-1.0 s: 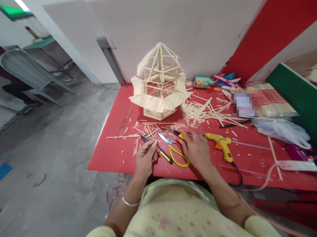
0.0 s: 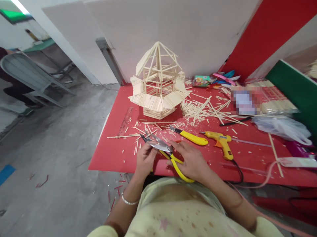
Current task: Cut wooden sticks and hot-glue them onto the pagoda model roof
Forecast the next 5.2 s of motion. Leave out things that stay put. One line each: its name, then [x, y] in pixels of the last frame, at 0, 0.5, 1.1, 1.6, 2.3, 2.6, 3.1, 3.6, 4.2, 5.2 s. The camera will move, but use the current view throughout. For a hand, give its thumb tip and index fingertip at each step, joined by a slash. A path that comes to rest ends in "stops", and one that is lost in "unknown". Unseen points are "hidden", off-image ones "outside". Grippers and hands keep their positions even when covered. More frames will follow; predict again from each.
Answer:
scissors with yellow and red handles: [171, 155] [172, 156] [176, 156] [175, 155] [176, 157] [177, 156] [173, 152] [177, 147] stops
short wooden stick: [154, 147] [154, 147] [157, 146] [156, 146] [154, 146] [157, 145] [157, 144] [158, 139] [158, 125] [156, 66]
left hand: [157, 148]/[157, 144] [158, 147]/[160, 146] [159, 146]/[162, 146] [159, 146]/[161, 147] [157, 146]/[159, 148] [157, 144]/[159, 145] [159, 143]/[158, 141] [160, 141]/[157, 139] [160, 120]/[159, 120] [159, 75]/[156, 82]
right hand: [169, 161]/[169, 142] [168, 163]/[168, 144] [174, 158]/[170, 148] [170, 164]/[170, 147] [171, 166]/[170, 148] [173, 159]/[172, 147] [172, 154]/[173, 141] [175, 149]/[179, 138] [159, 133]/[156, 136] [153, 56]/[163, 60]

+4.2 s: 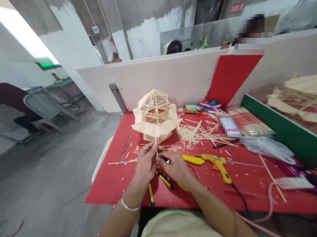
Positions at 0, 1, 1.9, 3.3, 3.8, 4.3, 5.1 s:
short wooden stick: [157, 149] [153, 104] [151, 105] [150, 105] [150, 105] [150, 105] [152, 110]
left hand: [158, 145]/[157, 145] [156, 111]/[154, 114] [152, 107]/[150, 110] [149, 107]/[149, 109] [151, 108]/[149, 110] [151, 107]/[149, 110] [153, 116]/[152, 118]
right hand: [157, 156]/[155, 160] [151, 99]/[158, 100] [152, 98]/[156, 98] [152, 98]/[154, 99] [151, 98]/[154, 99] [152, 98]/[154, 99] [152, 102]/[155, 102]

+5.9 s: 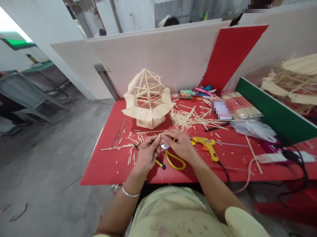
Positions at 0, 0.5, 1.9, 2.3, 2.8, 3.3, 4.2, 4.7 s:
yellow utility knife: [178, 141] [178, 141] [176, 153] [177, 153] [173, 156] [181, 141] [173, 135] [173, 135]
short wooden stick: [159, 138] [156, 146] [159, 156] [159, 155] [158, 159] [153, 151] [147, 103] [143, 89]
left hand: [160, 139]/[160, 137] [156, 146]/[156, 145] [162, 155]/[160, 155] [158, 156]/[159, 155] [160, 156]/[159, 159] [153, 155]/[153, 154] [147, 110]/[149, 115] [145, 94]/[146, 98]
right hand: [166, 138]/[161, 136] [177, 152]/[175, 144] [180, 150]/[175, 142] [182, 152]/[175, 144] [174, 156]/[170, 148] [179, 142]/[180, 133] [146, 91]/[146, 95] [142, 81]/[150, 82]

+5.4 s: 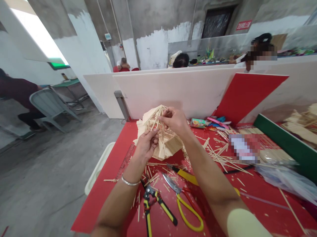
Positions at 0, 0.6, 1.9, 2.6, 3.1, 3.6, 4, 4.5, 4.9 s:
yellow hot glue gun: [236, 192] [236, 192] [236, 192] [236, 192] [236, 192] [230, 195] [249, 188] [185, 112] [174, 111]
right hand: [157, 117]/[164, 116] [157, 116]/[162, 116] [156, 116]/[160, 116] [156, 116]/[159, 117] [209, 169]/[208, 165] [234, 204]/[234, 196] [249, 196]/[252, 194] [182, 120]/[193, 115] [178, 119]/[184, 110]

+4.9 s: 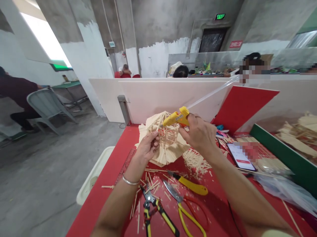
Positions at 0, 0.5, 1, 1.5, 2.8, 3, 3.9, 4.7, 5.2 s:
yellow hot glue gun: [179, 117] [185, 107] [185, 107] [185, 106] [177, 119] [178, 120] [187, 113] [184, 114] [185, 115]
right hand: [183, 125]/[188, 117] [186, 115]/[194, 108] [188, 115]/[193, 108] [189, 115]/[193, 109] [183, 127]/[186, 123] [184, 127]/[186, 122] [187, 120]/[194, 115] [186, 122]/[192, 116] [186, 123]/[192, 118]

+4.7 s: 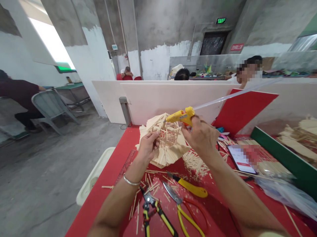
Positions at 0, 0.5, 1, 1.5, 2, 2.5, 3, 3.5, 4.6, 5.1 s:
left hand: [161, 131]/[159, 135] [162, 132]/[159, 136] [160, 132]/[157, 136] [160, 133]/[158, 136] [161, 132]/[158, 135] [155, 131]/[155, 135] [158, 134]/[157, 136] [157, 133]/[156, 136] [158, 134]/[156, 136] [155, 133]/[154, 136]
right hand: [186, 124]/[191, 118] [185, 124]/[191, 120] [182, 130]/[187, 124] [182, 129]/[189, 122] [183, 125]/[189, 119] stops

